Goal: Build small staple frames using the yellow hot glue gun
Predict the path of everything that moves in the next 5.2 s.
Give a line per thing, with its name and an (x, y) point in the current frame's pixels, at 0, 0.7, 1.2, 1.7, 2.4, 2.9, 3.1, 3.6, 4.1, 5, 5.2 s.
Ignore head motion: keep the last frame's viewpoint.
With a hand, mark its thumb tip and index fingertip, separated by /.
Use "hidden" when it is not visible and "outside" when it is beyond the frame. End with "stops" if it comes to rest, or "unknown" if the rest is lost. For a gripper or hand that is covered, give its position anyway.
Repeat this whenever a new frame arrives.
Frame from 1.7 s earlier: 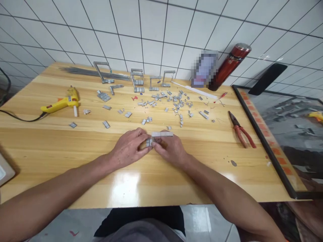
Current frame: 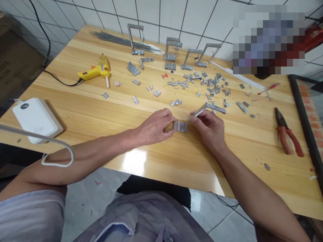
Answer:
L-shaped staple frame piece: (210, 107) (190, 117) (190, 118) (189, 119) (186, 118) stops
left hand: (173, 129)/(176, 123) (175, 128)/(176, 125) (175, 128)/(177, 123) (179, 125)/(177, 123) (174, 125)/(174, 123) stops
right hand: (190, 117)/(191, 118) (176, 126)/(175, 127) (176, 126)/(175, 126) (172, 126)/(175, 125) (194, 112)/(192, 113) stops

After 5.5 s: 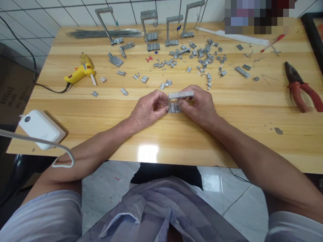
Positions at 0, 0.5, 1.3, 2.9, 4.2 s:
yellow hot glue gun: (82, 71) (82, 71) (82, 71) (82, 65) (148, 114)
L-shaped staple frame piece: (178, 95) (179, 96) (184, 89) (192, 76) (187, 80)
left hand: (166, 109)/(165, 104) (172, 109)/(167, 99) (169, 112)/(173, 98) (96, 72)/(83, 63) (143, 116)/(142, 114)
right hand: (174, 99)/(177, 99) (168, 109)/(169, 104) (172, 103)/(173, 105) (184, 95)/(184, 92) (181, 100)/(182, 98)

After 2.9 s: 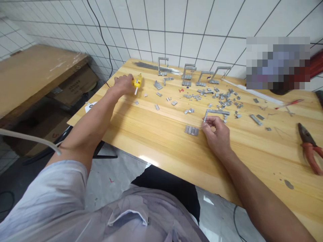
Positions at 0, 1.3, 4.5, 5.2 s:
yellow hot glue gun: (136, 83) (171, 128) (171, 124) (170, 124)
L-shaped staple frame piece: (212, 112) (208, 113) stops
left hand: (143, 89)/(136, 81) (166, 129)/(165, 127) (169, 126)/(163, 127) (168, 125)/(164, 127)
right hand: (203, 124)/(203, 121) (199, 126)/(200, 125) stops

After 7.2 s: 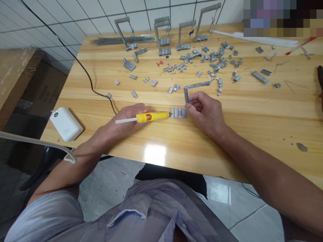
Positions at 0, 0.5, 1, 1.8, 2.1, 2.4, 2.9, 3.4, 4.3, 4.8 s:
yellow hot glue gun: (152, 117) (152, 116) (153, 117) (152, 111) (153, 109) (154, 110) (154, 110) (153, 110) (152, 111) (152, 113)
left hand: (149, 118)/(141, 122) (149, 118)/(140, 122) (150, 118)/(140, 122) (151, 113)/(141, 117) (152, 112)/(147, 114) (154, 113)/(149, 115) (153, 113)/(147, 115) (152, 113)/(146, 115) (151, 114)/(143, 117) (149, 116)/(144, 119)

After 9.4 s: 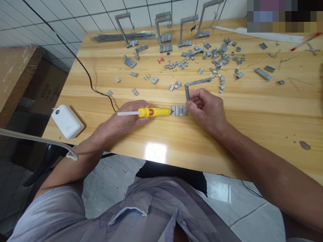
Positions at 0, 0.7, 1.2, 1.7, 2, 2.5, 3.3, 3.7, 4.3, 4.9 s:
yellow hot glue gun: (154, 112) (155, 111) (154, 111) (154, 110) (155, 107) (156, 108) (155, 108) (154, 108) (154, 111) (113, 66)
L-shaped staple frame piece: (193, 83) (194, 83) (194, 83) (194, 83) (194, 83) (193, 83) (194, 82) (194, 82) (194, 82) (201, 81)
left hand: (152, 114)/(143, 117) (153, 114)/(145, 117) (151, 114)/(145, 116) (152, 113)/(148, 115) (151, 111)/(148, 113) (152, 111)/(149, 113) (152, 112)/(150, 114) (151, 112)/(148, 114) (151, 115)/(147, 116) (117, 78)/(109, 79)

